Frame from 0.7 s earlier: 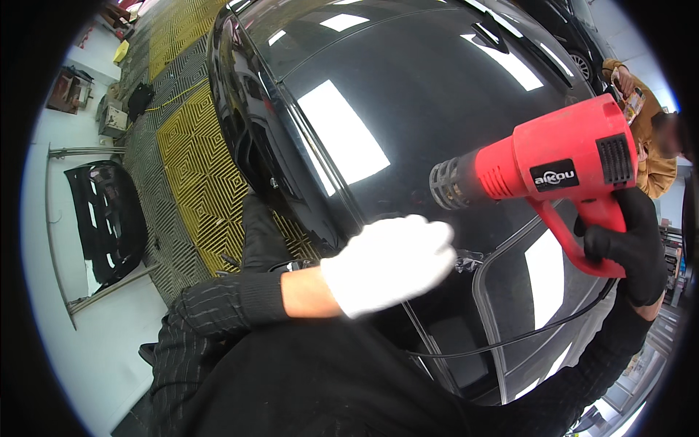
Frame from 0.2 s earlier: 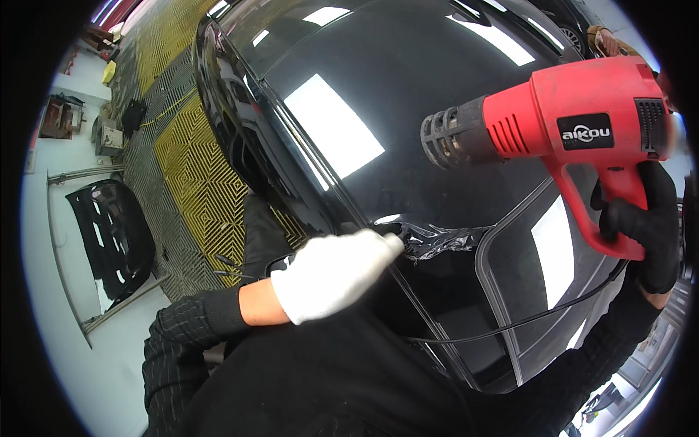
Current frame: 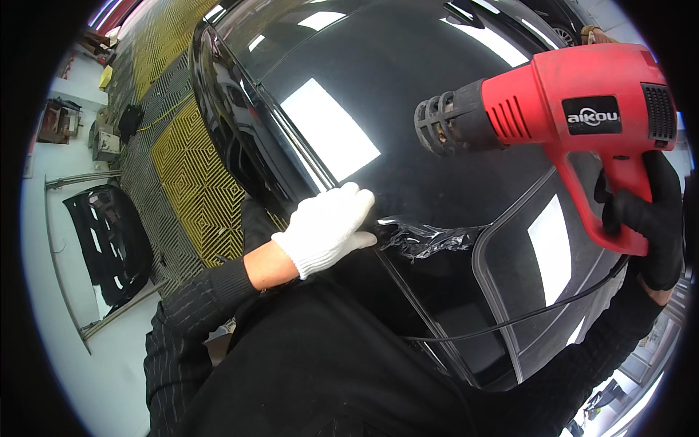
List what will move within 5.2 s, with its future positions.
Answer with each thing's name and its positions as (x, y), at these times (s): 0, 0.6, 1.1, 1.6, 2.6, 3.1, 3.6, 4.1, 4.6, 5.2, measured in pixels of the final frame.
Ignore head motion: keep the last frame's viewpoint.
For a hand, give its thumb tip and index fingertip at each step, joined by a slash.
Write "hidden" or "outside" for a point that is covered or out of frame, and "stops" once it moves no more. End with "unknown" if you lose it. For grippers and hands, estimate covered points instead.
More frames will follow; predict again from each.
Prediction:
red heat gun: (570, 107) (568, 129) (548, 126) (521, 117) (501, 103) (491, 112) (494, 96) (499, 94) (501, 102) (490, 102)
left hand: (368, 232)/(365, 211) (366, 222)/(360, 215) (365, 230)/(351, 207) (363, 217)/(350, 210) (374, 222)/(359, 198) (361, 204)/(354, 198) (360, 204)/(359, 193) (368, 208)/(365, 199) (373, 214)/(365, 200) (353, 210)/(350, 186)
right hand: (620, 206)/(613, 150) (617, 215)/(609, 166) (604, 208)/(600, 174) (577, 186)/(565, 120) (558, 162)/(541, 108) (543, 173)/(528, 130) (549, 157)/(533, 106) (557, 164)/(542, 112) (557, 171)/(541, 124) (549, 167)/(536, 128)

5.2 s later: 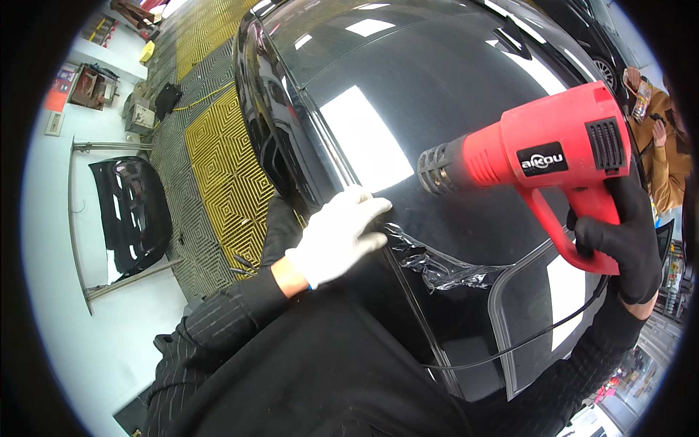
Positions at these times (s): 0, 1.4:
red heat gun: (540, 149) (550, 166)
left hand: (381, 234)/(382, 209) (385, 227)/(398, 213)
right hand: (587, 229)/(581, 183) (582, 246)/(582, 191)

